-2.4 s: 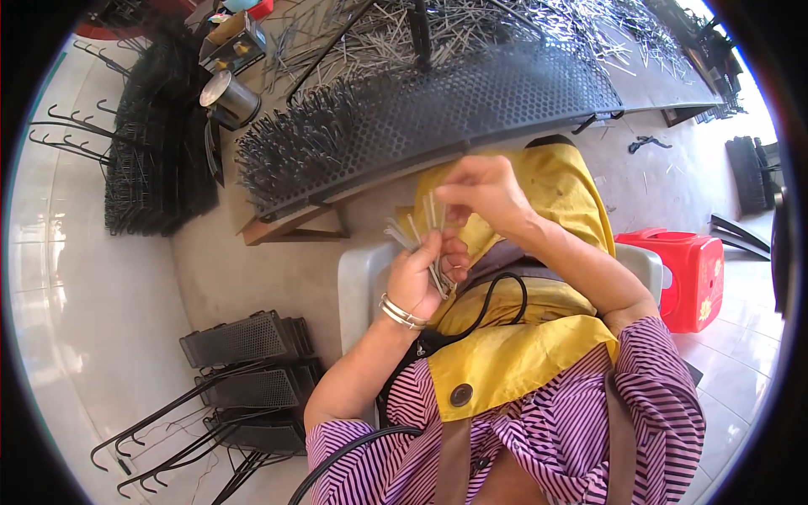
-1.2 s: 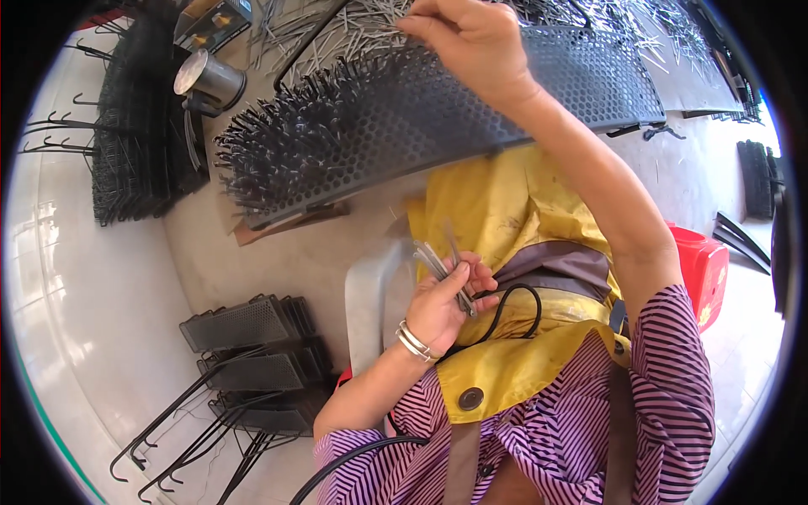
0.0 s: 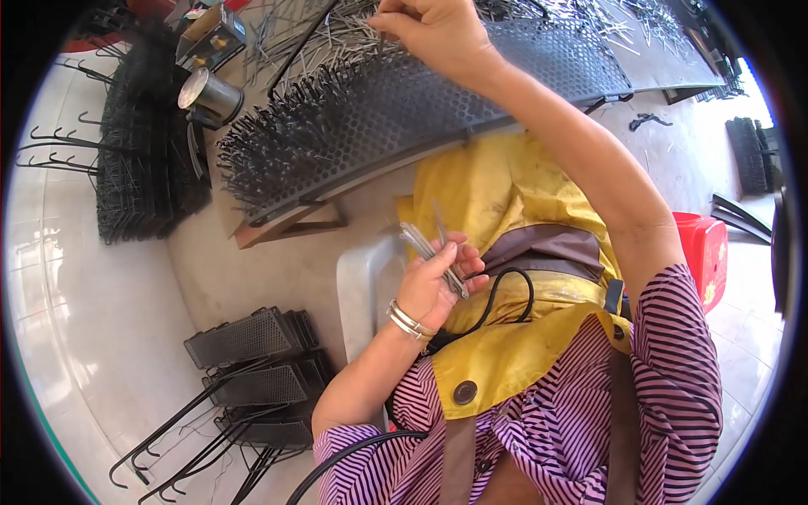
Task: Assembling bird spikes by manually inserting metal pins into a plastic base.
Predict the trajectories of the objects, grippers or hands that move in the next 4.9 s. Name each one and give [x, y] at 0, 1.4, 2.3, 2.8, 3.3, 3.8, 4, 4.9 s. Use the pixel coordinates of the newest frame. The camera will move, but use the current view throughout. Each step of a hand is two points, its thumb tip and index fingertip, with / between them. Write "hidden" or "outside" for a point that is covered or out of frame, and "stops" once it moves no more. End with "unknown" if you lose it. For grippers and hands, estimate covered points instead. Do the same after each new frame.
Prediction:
small bunch of metal pins: hidden [440, 261] [415, 253] [419, 260] [420, 262] [420, 264] [421, 266] [428, 263]
single metal pin: hidden [452, 223] [461, 99] [414, 43] [412, 46] [405, 43] hidden hidden
right hand: [381, 16]/[394, 14] [446, 197]/[449, 194] [493, 49]/[481, 54] [443, 14]/[441, 13] [439, 19]/[433, 16] [422, 26]/[425, 22] [401, 36]/[404, 31] [416, 145]/[413, 128]

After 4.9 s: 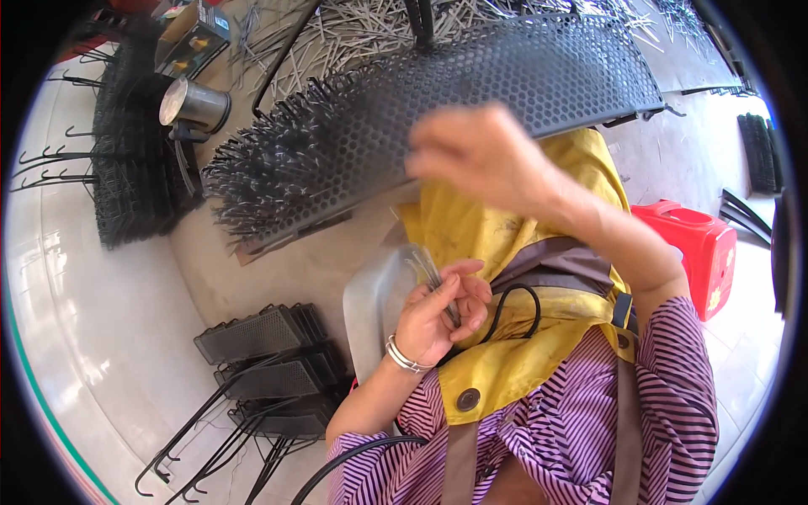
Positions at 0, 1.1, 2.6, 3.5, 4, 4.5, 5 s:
small bunch of metal pins: [437, 284] [427, 282] [439, 296] [433, 299] [435, 287] [437, 277] [434, 263]
single metal pin: hidden hidden hidden hidden hidden [385, 145] [410, 167]
left hand: [446, 275]/[473, 264] [440, 270]/[454, 272] [455, 288]/[472, 293] [453, 287]/[471, 296] [454, 275]/[470, 281] [453, 265]/[470, 269] [450, 254]/[463, 254]
right hand: [425, 167]/[422, 146] [401, 52]/[411, 44] [432, 66]/[435, 41] [435, 40]/[433, 21] [453, 50]/[449, 50] [388, 79]/[394, 77] [392, 112]/[389, 105]

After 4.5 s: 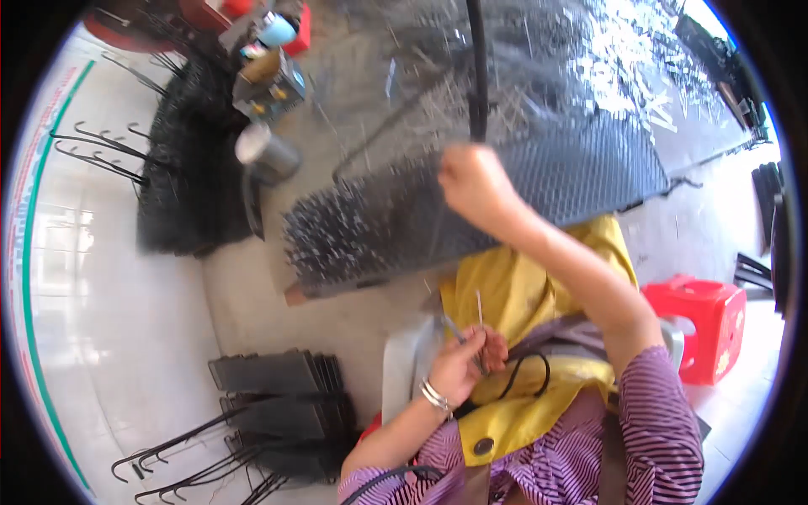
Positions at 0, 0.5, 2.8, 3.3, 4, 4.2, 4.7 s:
single metal pin: [438, 227] [455, 248] hidden hidden hidden hidden hidden
right hand: [447, 172]/[451, 170] [446, 200]/[445, 194] [406, 158]/[413, 152] [420, 154]/[434, 151] [427, 138]/[435, 138] [417, 186]/[416, 181] [469, 287]/[469, 275]

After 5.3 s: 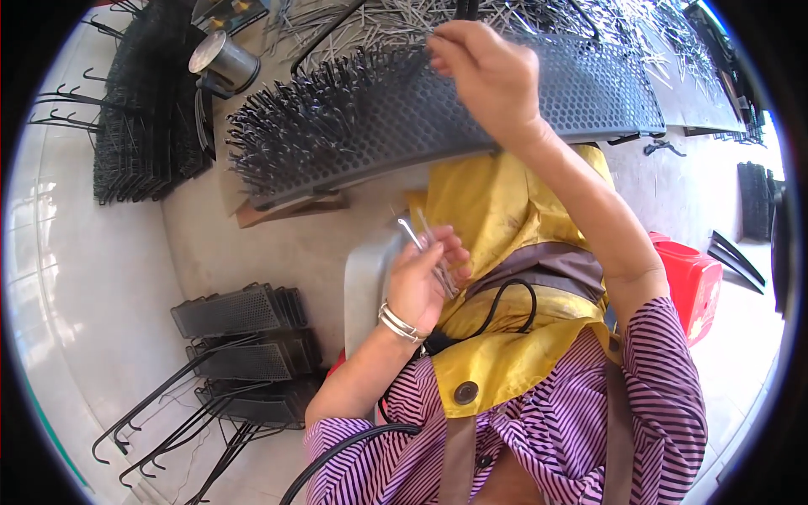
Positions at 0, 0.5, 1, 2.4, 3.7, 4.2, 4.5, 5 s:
small bunch of metal pins: [425, 252] [432, 258] [458, 273] [434, 256] hidden hidden hidden hidden
left hand: [438, 244]/[447, 233] [445, 246]/[457, 232] [453, 252]/[476, 252] [451, 248]/[467, 237] [442, 251]/[465, 235] [430, 246]/[449, 230] [430, 242]/[445, 233] outside
right hand: [440, 42]/[439, 33] [405, 81]/[411, 74] [456, 214]/[459, 213] [383, 67]/[379, 62] [412, 64]/[411, 58] [468, 162]/[473, 148] [560, 214]/[561, 203] [555, 193]/[559, 188]

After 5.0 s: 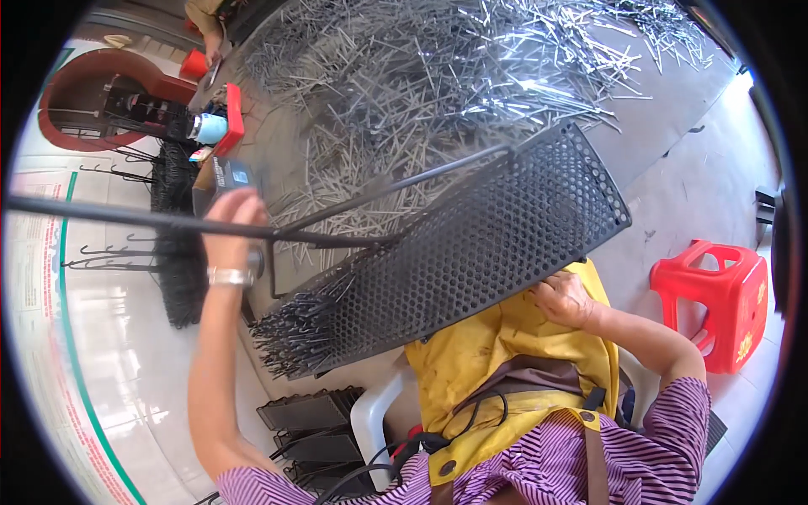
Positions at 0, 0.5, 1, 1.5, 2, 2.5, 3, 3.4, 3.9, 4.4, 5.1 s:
large bunch of metal pins: hidden hidden hidden hidden hidden hidden hidden hidden [291, 155] [299, 124] [381, 134]
left hand: [255, 199]/[257, 195] [393, 210]/[390, 180] [372, 222]/[379, 217] [350, 203]/[322, 154] [352, 204]/[305, 168] [345, 199]/[326, 155] [319, 189]/[310, 146] [316, 186]/[315, 135] [274, 151]/[274, 144] [293, 139]/[286, 118] [356, 132]/[356, 123]
right hand: [537, 297]/[540, 292] [553, 315]/[543, 304] [551, 322]/[537, 303] [551, 319]/[547, 307] [531, 309]/[524, 291] [524, 308]/[526, 302] [524, 307]/[526, 301] [523, 304]/[519, 297] [523, 303]/[529, 300] [531, 289]/[526, 284] [407, 139]/[398, 120]

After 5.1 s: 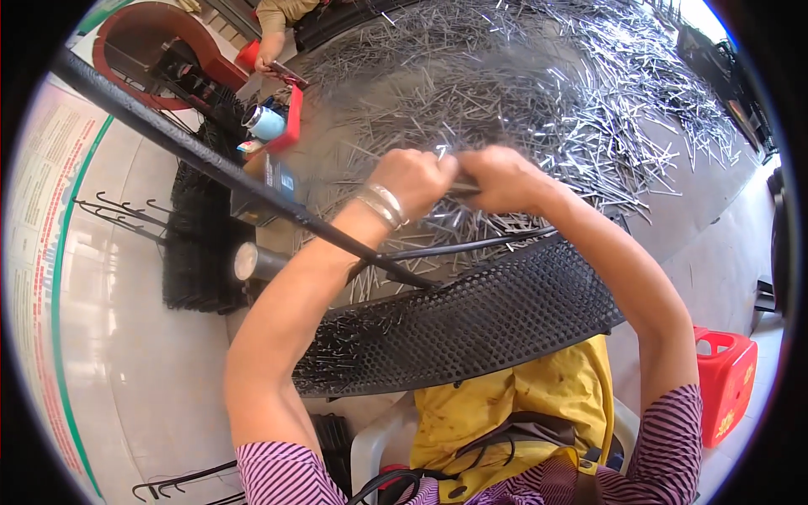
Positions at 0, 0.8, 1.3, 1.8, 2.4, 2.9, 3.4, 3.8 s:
large bunch of metal pins: [457, 184] [481, 176] [368, 148] [421, 168] [355, 143] [208, 181] [440, 437] [490, 449]
left hand: [433, 175]/[437, 167] [442, 181]/[447, 161] [382, 138]/[379, 151] [416, 111]/[427, 142] [358, 128]/[363, 132] [191, 156]/[195, 161] [451, 418]/[451, 412] [499, 442]/[510, 435]
right hand: [480, 196]/[475, 175] [506, 195]/[509, 179] [517, 151]/[524, 166] [435, 159]/[442, 173] [453, 152]/[462, 127] [576, 216]/[568, 203] [526, 377]/[495, 343] [499, 393]/[489, 378]

